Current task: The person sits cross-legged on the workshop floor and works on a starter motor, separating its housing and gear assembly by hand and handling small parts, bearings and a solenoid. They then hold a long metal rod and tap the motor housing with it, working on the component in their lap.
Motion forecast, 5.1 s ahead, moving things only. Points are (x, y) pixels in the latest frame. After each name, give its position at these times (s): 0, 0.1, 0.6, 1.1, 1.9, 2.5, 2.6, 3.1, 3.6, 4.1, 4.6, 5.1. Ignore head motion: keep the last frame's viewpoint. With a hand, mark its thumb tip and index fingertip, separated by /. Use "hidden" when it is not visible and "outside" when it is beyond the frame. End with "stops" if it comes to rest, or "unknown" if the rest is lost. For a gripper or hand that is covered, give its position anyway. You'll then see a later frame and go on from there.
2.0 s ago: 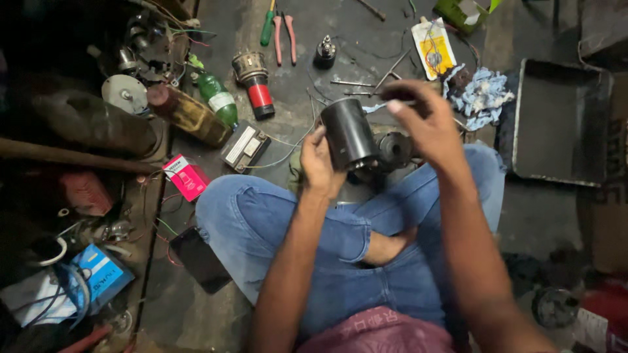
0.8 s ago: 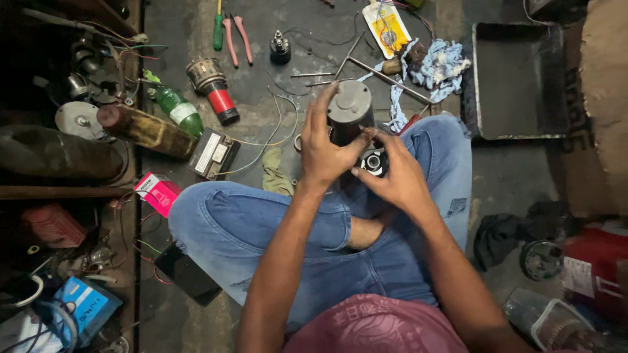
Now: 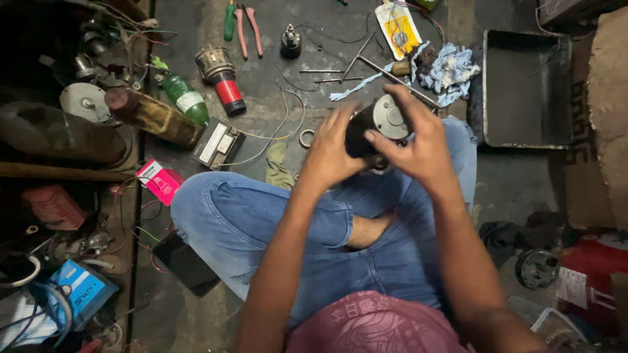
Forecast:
black cylindrical motor housing with silver end cap: (379, 126) (380, 127) (371, 124) (366, 122) (362, 131) (367, 128) (369, 130) (370, 134) (367, 140) (366, 134) (368, 133) (363, 127)
long thin through bolt: (337, 80) (337, 80) (337, 80) (337, 80) (337, 80) (337, 80) (337, 80) (337, 80) (351, 67) (365, 52) (381, 37) (341, 119)
left hand: (372, 156)/(356, 101) (369, 157)/(355, 107) (369, 149)/(354, 105) (365, 142)/(355, 103) (356, 151)/(353, 106) (353, 156)/(346, 116) (354, 157)/(349, 117) (352, 164)/(347, 122) (354, 171)/(349, 128) (354, 167)/(345, 121) (350, 163)/(347, 120) (332, 139)/(332, 141)
right hand: (368, 137)/(388, 88) (372, 137)/(391, 89) (362, 137)/(379, 88) (361, 139)/(369, 89) (360, 144)/(356, 99) (392, 66)/outside (366, 67)/outside (349, 65)/(349, 59) (332, 79)/(333, 74) (330, 95)/(325, 83) (401, 18)/(398, 12) (343, 154)/(335, 129)

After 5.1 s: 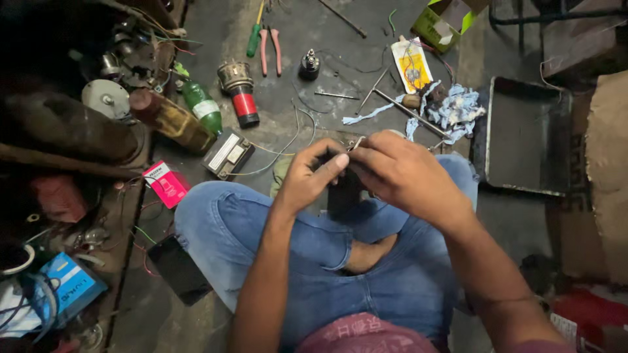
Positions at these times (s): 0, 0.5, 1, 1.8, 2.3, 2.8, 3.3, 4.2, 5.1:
long thin through bolt: (356, 144) (383, 144) (412, 153) (381, 156) hidden hidden hidden hidden hidden
long thin through bolt: (337, 95) (337, 95) (337, 95) (337, 95) (337, 95) (389, 87) (487, 72) (410, 143) hidden
left hand: (345, 161)/(344, 163) (342, 151)/(343, 147) (384, 173)/(374, 141) (379, 173)/(371, 139) (385, 173)/(382, 154) (371, 171)/(372, 159) (381, 182)/(371, 155) (392, 180)/(362, 130) (389, 196)/(362, 131)
right hand: (356, 177)/(351, 153) (429, 149)/(433, 133) (448, 145)/(457, 139) (380, 166)/(385, 158) (400, 85)/(399, 84) (328, 105)/(308, 94) (482, 93)/(494, 78) (410, 146)/(406, 131) (402, 136)/(424, 141)

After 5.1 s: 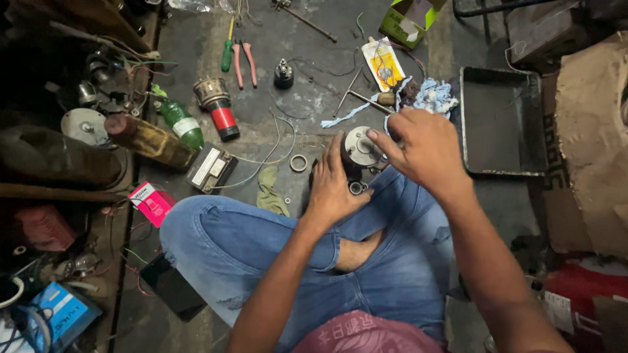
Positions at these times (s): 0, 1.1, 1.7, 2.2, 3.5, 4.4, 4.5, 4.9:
metal T-handle socket wrench: (375, 104) (398, 80) (479, 87) (466, 95) (424, 102) (430, 90) (434, 89) (428, 80)
left hand: (371, 193)/(336, 133) (346, 160)/(351, 142) (354, 161)/(360, 131) (361, 158)/(366, 134) (344, 155)/(360, 133) (357, 154)/(355, 136) stops
right hand: (371, 133)/(393, 136) (390, 77)/(394, 74) (448, 108)/(468, 76) (446, 110)/(464, 82) (439, 111)/(433, 84) (411, 94)/(429, 83) (405, 100)/(431, 74) (416, 100)/(417, 74)

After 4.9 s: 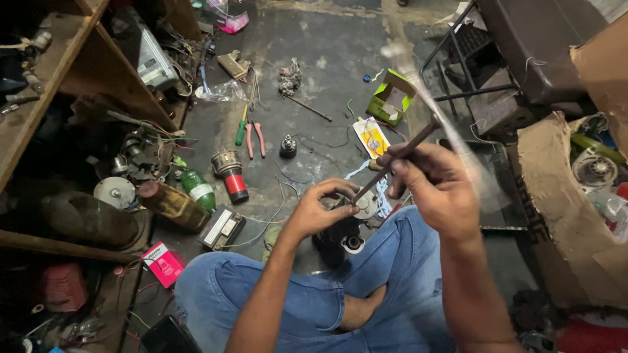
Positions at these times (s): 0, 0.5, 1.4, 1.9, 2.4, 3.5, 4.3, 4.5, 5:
metal T-handle socket wrench: (404, 153) (403, 149) (399, 157) (402, 155) (395, 156) (393, 178) (388, 157) (385, 172) (380, 171)
left hand: (354, 212)/(351, 200) (355, 211)/(350, 199) (362, 210)/(351, 197) (357, 205)/(353, 198) (364, 206)/(356, 193) stops
right hand: (398, 167)/(397, 149) (398, 167)/(390, 146) (387, 172)/(396, 160) (393, 174)/(380, 148) (387, 171)/(389, 159) (418, 148)/(438, 105) (405, 134)/(424, 100) (453, 107)/(406, 85) (441, 118)/(424, 87)

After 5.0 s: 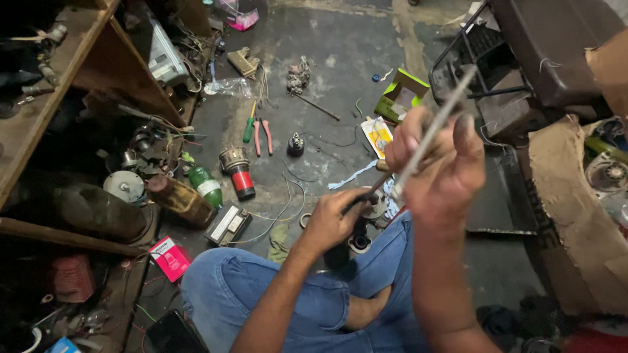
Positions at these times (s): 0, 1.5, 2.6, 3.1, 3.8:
right hand: (457, 119)/(441, 87) (434, 121)/(433, 90) (432, 124)/(436, 91) (417, 129)/(441, 89) (404, 139)/(414, 117)

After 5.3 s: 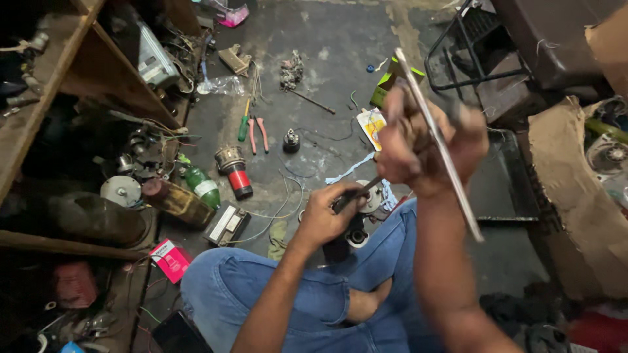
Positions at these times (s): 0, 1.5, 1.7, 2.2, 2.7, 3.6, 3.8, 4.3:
metal T-handle socket wrench: (391, 172) (389, 167) (390, 165) (385, 158) (380, 176) (381, 173) (382, 164) (374, 176)
left hand: (360, 203)/(358, 187) (365, 226)/(357, 178) stops
right hand: (459, 116)/(396, 118) (432, 105)/(452, 74) (449, 117)/(443, 75) (440, 119)/(441, 91) (450, 128)/(388, 99) (419, 136)/(424, 105) (402, 127)/(414, 112) (402, 155)/(411, 116)

